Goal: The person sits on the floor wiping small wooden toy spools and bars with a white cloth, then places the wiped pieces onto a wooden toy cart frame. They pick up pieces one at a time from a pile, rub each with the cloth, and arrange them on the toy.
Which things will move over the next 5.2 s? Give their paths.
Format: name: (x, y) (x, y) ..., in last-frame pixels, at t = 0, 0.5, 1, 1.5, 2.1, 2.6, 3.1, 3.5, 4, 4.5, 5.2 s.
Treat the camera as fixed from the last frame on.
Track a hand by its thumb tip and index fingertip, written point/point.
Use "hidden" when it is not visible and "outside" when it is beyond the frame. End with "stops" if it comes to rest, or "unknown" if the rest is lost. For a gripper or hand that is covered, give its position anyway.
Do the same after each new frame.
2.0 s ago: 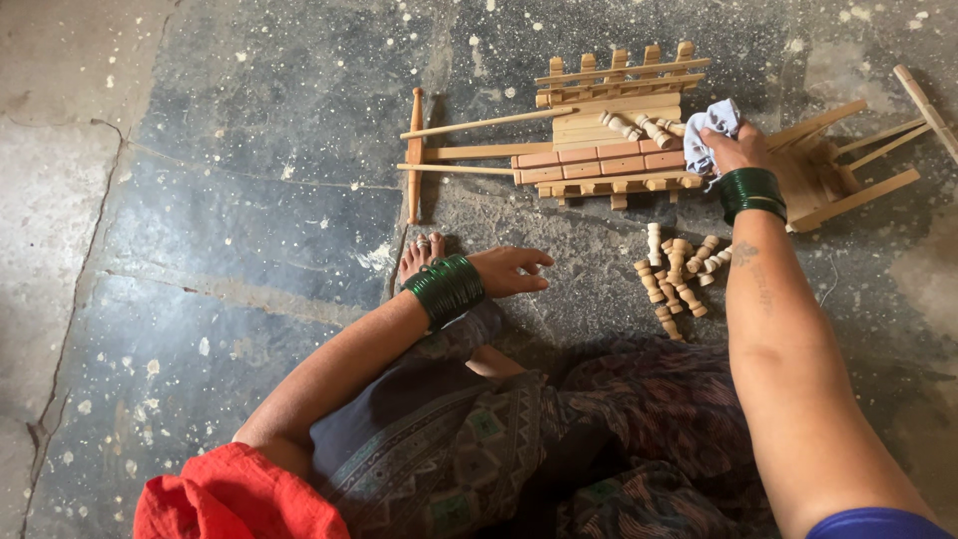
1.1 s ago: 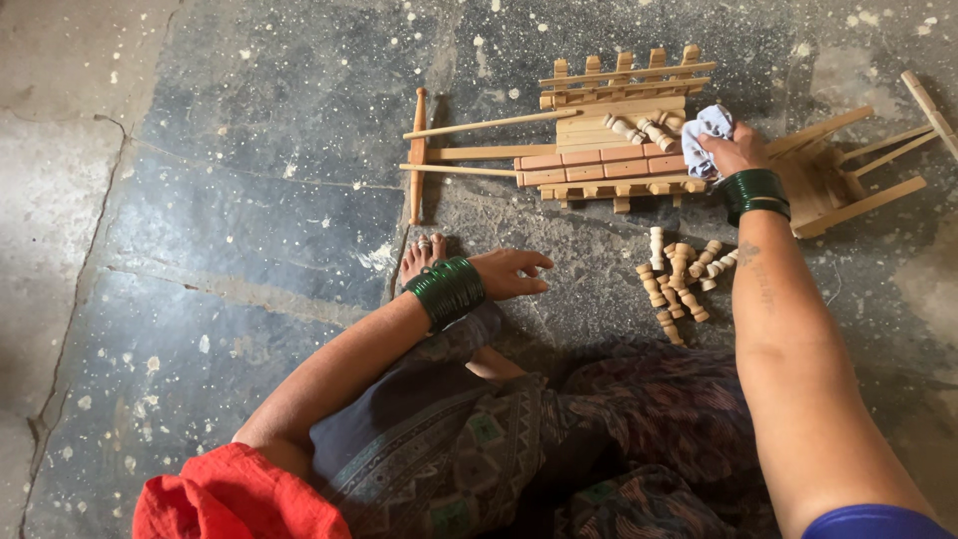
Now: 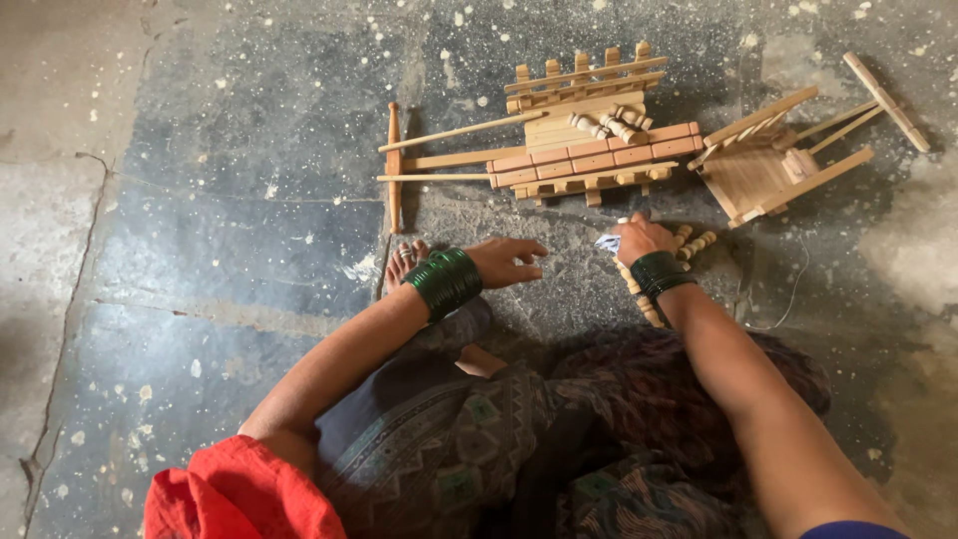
white cloth: (609, 241) (661, 212) (636, 194) (631, 198) (650, 177) (642, 212) (616, 247) (617, 239) (626, 209) (645, 199) (636, 219)
pale cream wooden spool: (631, 224) (628, 207) (603, 224) (601, 217) (602, 208) (599, 205) (603, 210) (590, 208) (594, 216) (591, 208) (589, 203)
left hand: (540, 273)/(543, 252) (591, 264)/(585, 165) (601, 268)/(599, 179) (595, 258)/(592, 172) (596, 257)/(597, 165) (598, 258)/(595, 164) (592, 272)/(598, 166) (583, 258)/(590, 171) (589, 262)/(594, 174) (588, 248)/(589, 174) (573, 222)/(571, 195)
right hand: (620, 241)/(612, 230) (651, 202)/(634, 203) (631, 199)/(619, 189) (621, 196)/(619, 191) (640, 189)/(647, 175) (643, 207)/(643, 193) (611, 229)/(593, 231) (591, 241)/(597, 234) (613, 212)/(622, 201) (623, 198)/(630, 190) (615, 215)/(619, 194)

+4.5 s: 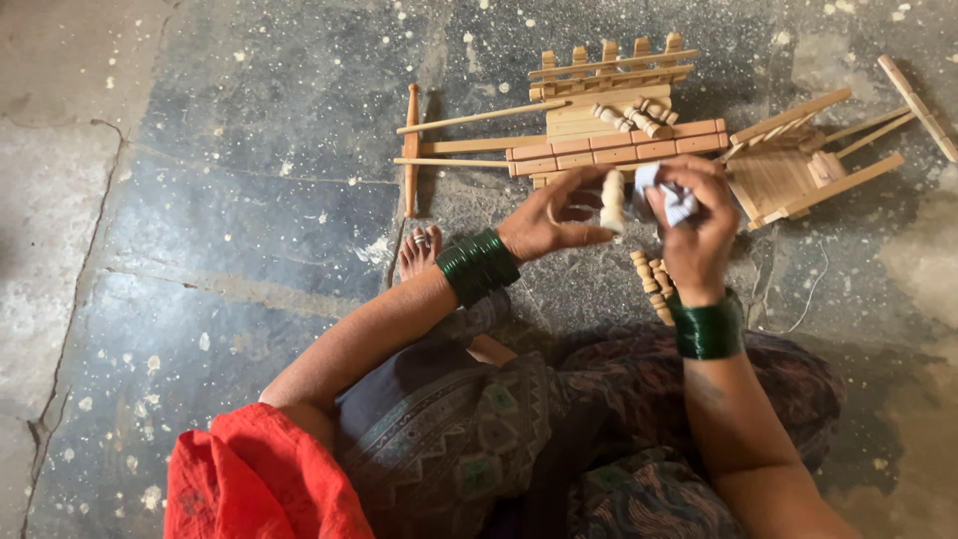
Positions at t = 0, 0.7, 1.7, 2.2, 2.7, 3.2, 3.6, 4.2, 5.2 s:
white cloth: (668, 195) (657, 214) (606, 250) (604, 234) (622, 228) (721, 147) (700, 148) (707, 154) (683, 220)
pale cream wooden spool: (612, 201) (613, 196) (573, 223) (578, 207) (595, 201) (690, 130) (675, 124) (676, 139) (675, 137)
left hand: (607, 241)/(611, 167) (592, 215)/(591, 188) (564, 223)/(594, 224) (561, 211)/(559, 204) (558, 226)/(569, 181) (546, 264)/(555, 240) (544, 270)/(553, 253) (539, 271)/(546, 256) (558, 262)/(571, 219)
right hand: (644, 193)/(653, 185) (636, 210)/(642, 188) (593, 242)/(585, 228) (595, 225)/(588, 204) (609, 218)/(607, 204) (711, 144)/(716, 137) (679, 143)/(688, 136) (686, 144)/(693, 143) (658, 212)/(668, 212)

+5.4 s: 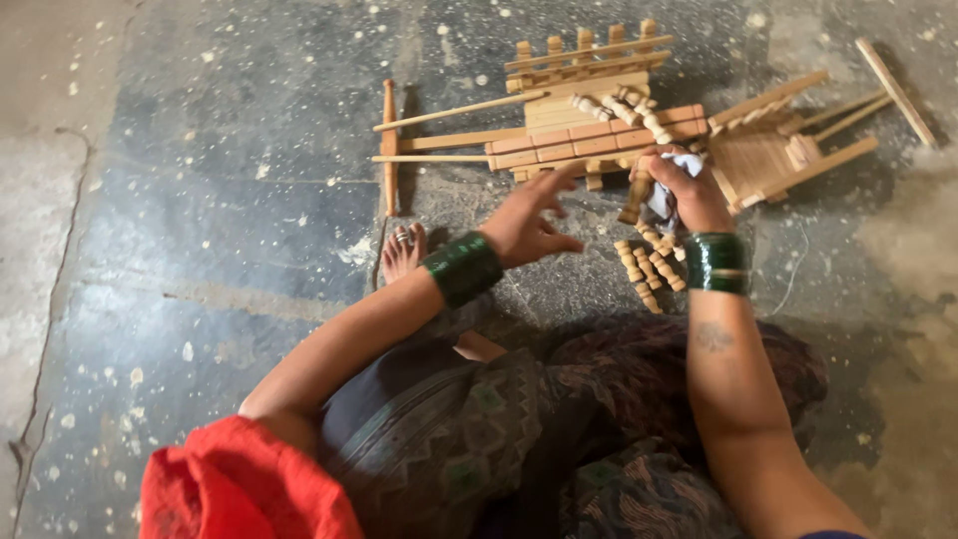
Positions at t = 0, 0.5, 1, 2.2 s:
white cloth: (675, 183) (642, 183) (623, 195) (653, 207)
brown wooden spool: (636, 195) (591, 196) (585, 194) (611, 185)
left hand: (578, 251)/(585, 164) (593, 245)/(592, 153) (592, 241)/(589, 149) (604, 245)/(597, 137)
right hand: (649, 163)/(637, 164) (628, 181)/(622, 164) (615, 188)/(608, 182) (623, 201)/(634, 186)

